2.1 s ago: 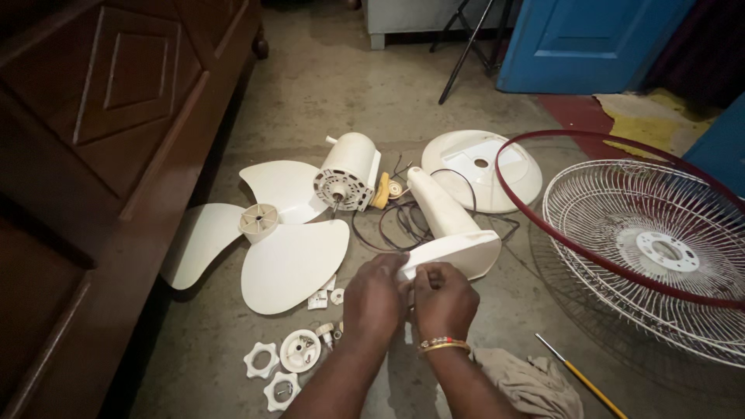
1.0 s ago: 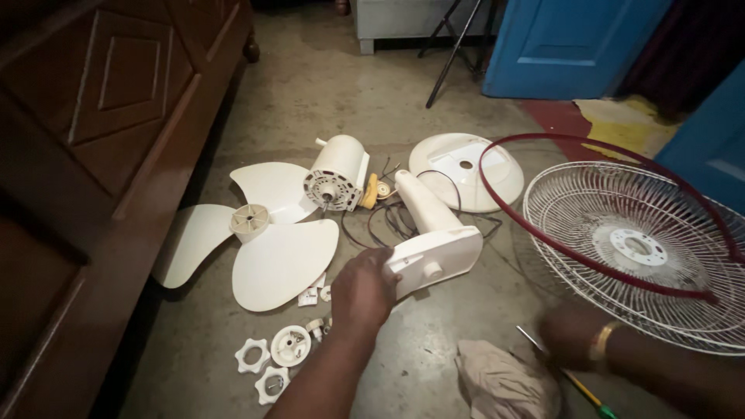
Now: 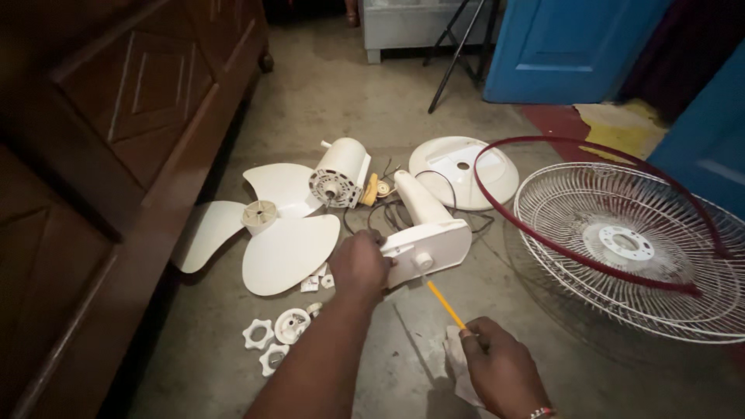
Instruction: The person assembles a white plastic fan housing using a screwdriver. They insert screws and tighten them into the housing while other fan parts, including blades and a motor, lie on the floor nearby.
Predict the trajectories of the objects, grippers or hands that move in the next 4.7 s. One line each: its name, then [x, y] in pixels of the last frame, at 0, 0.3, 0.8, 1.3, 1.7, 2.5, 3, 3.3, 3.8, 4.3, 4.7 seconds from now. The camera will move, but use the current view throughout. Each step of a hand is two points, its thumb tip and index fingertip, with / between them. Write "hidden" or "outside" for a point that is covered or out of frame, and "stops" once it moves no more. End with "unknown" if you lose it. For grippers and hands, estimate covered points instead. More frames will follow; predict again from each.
yellow screwdriver with green handle: [449, 308] [435, 302] [434, 299] [433, 299] [433, 298] [428, 298] [432, 296] [431, 297] [429, 298] [430, 299] [436, 297]
right hand: [466, 332]/[470, 331] [450, 327]/[454, 328] [446, 323]/[450, 324] [446, 323]/[450, 325] [447, 323]/[450, 324] [437, 332]/[454, 330] [443, 324]/[450, 337] [436, 330]/[450, 331] [435, 330]/[450, 328] [440, 326]/[448, 340] [450, 320]/[458, 336]

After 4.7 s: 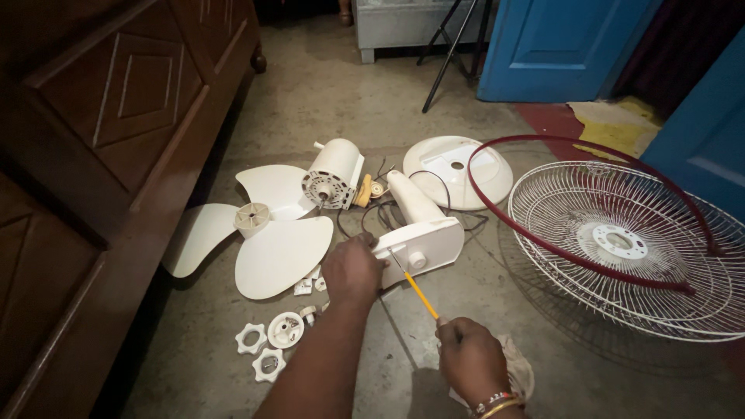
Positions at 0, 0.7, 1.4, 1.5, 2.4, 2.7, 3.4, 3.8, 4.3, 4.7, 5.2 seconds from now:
yellow screwdriver with green handle: [424, 299] [426, 294] [424, 294] [423, 295] [420, 296] [420, 296] [421, 297] [439, 294] [416, 333] [410, 345] [408, 349]
left hand: [387, 264]/[373, 244] [386, 264]/[371, 243] [386, 264]/[373, 244] [387, 264]/[373, 242] [387, 265]/[374, 245] [387, 265]/[373, 244] [387, 265]/[374, 245] [356, 270]/[346, 243] [267, 368]/[266, 360] [263, 362]/[259, 360] [258, 361]/[256, 363]
right hand: [439, 322]/[447, 338] [441, 322]/[452, 331] [434, 325]/[455, 325] [438, 322]/[454, 334] [434, 320]/[445, 333] [433, 322]/[446, 334] [437, 319]/[445, 327] [461, 314]/[466, 313] [442, 351]/[447, 344] [434, 374]/[441, 362] [434, 373]/[436, 364]

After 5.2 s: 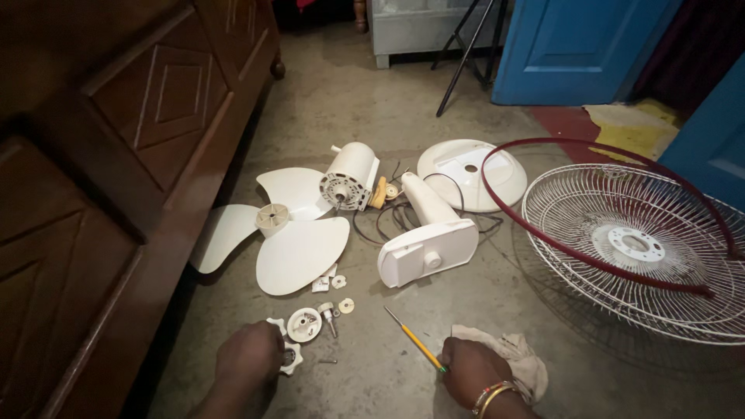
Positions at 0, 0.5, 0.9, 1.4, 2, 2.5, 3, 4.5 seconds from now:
white plastic fan housing: [430, 239] [430, 239] [430, 239] [430, 239] [430, 239] [430, 239] [433, 237] [436, 207]
yellow screwdriver with green handle: [423, 347] [418, 343] [417, 342] [420, 342] [417, 333] [414, 326] stops
small metal screw: hidden hidden hidden hidden [416, 299] [428, 281] hidden [426, 237]
left hand: [278, 352]/[277, 354] [274, 362]/[280, 355] [278, 358]/[279, 354] [280, 369]/[275, 358] [410, 307]/[412, 304] [425, 304]/[424, 296] [394, 261]/[387, 261] [393, 229]/[398, 235]
right hand: [448, 370]/[450, 362] [429, 365]/[443, 358] [429, 364]/[438, 350] [425, 361]/[437, 348] [425, 311]/[419, 304] [441, 305]/[435, 302] [441, 305]/[438, 302] [441, 260]/[443, 259]

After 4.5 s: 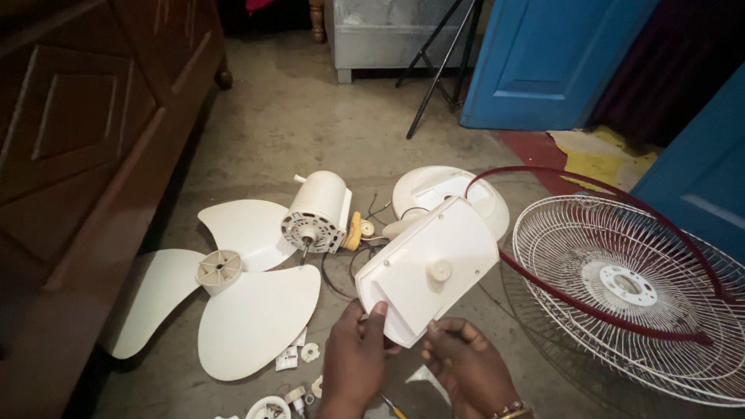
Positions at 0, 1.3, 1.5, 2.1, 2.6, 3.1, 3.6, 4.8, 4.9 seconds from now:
white plastic fan housing: [427, 268] [409, 249] [405, 246] [399, 245] [404, 244] [401, 240] stops
yellow screwdriver with green handle: [398, 412] [398, 412] [398, 412] [398, 412] [398, 412] [398, 412] [514, 300] [487, 312] [487, 312]
small metal screw: [432, 326] [423, 303] [409, 296] [409, 296] [409, 296] [409, 296] [409, 296] [406, 289] [406, 290]
left hand: [381, 305]/[385, 306] [367, 295]/[380, 299] [363, 292]/[378, 296] [358, 290]/[371, 294] [359, 290]/[373, 295] [371, 295]/[370, 296] stops
right hand: [435, 331]/[437, 330] [432, 309]/[431, 308] [450, 310]/[445, 317] [459, 340]/[461, 341] [470, 341]/[475, 339] [514, 350]/[523, 342] [584, 315]/[591, 307] [555, 333]/[547, 356] [554, 332]/[546, 355]

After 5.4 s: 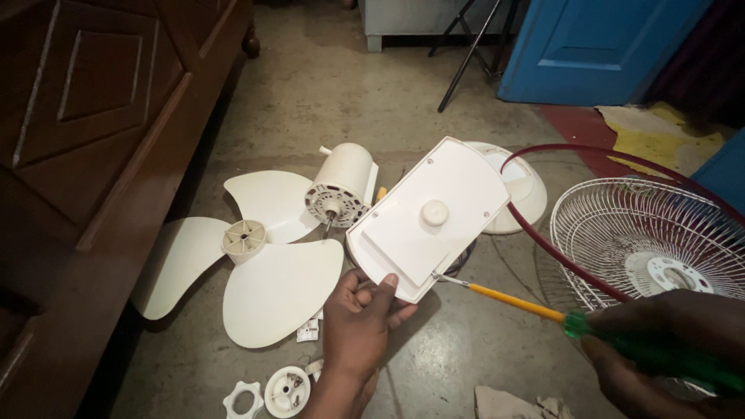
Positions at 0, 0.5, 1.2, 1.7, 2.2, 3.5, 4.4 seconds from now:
white plastic fan housing: [427, 218] [427, 219] [432, 219] [433, 220] [433, 222] [461, 246] [461, 257]
yellow screwdriver with green handle: [517, 301] [516, 305] [520, 298] [519, 299] [518, 298] [565, 351] outside
small metal screw: [434, 274] [434, 276] [444, 272] [443, 273] [442, 276] [490, 329] [506, 365]
left hand: [392, 277]/[392, 274] [392, 278]/[392, 276] [397, 278]/[395, 277] [397, 278]/[397, 275] [398, 280]/[398, 277] [415, 295]/[407, 289] [415, 299]/[402, 288]
right hand: [597, 330]/[585, 353] [592, 328]/[582, 353] [600, 313]/[579, 335] [609, 315]/[592, 336] [606, 317]/[615, 303] [624, 369]/[647, 364] outside

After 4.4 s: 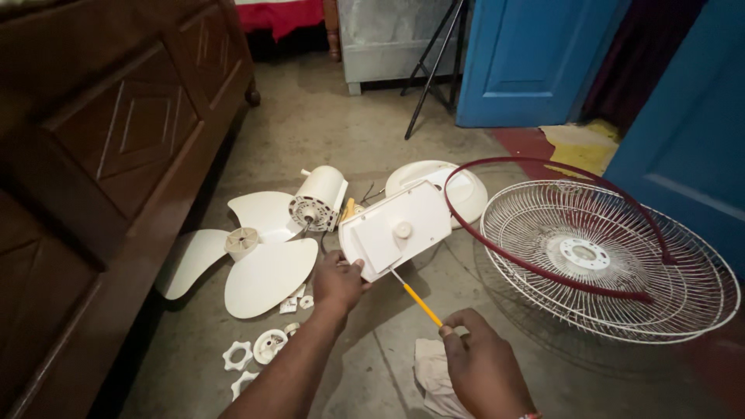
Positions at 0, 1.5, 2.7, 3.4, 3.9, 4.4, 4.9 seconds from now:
right hand: [441, 329]/[449, 329] [442, 323]/[458, 322] [448, 318]/[466, 323] [441, 325]/[451, 317] [446, 321]/[460, 319] [444, 318]/[459, 328] [435, 334]/[458, 312]

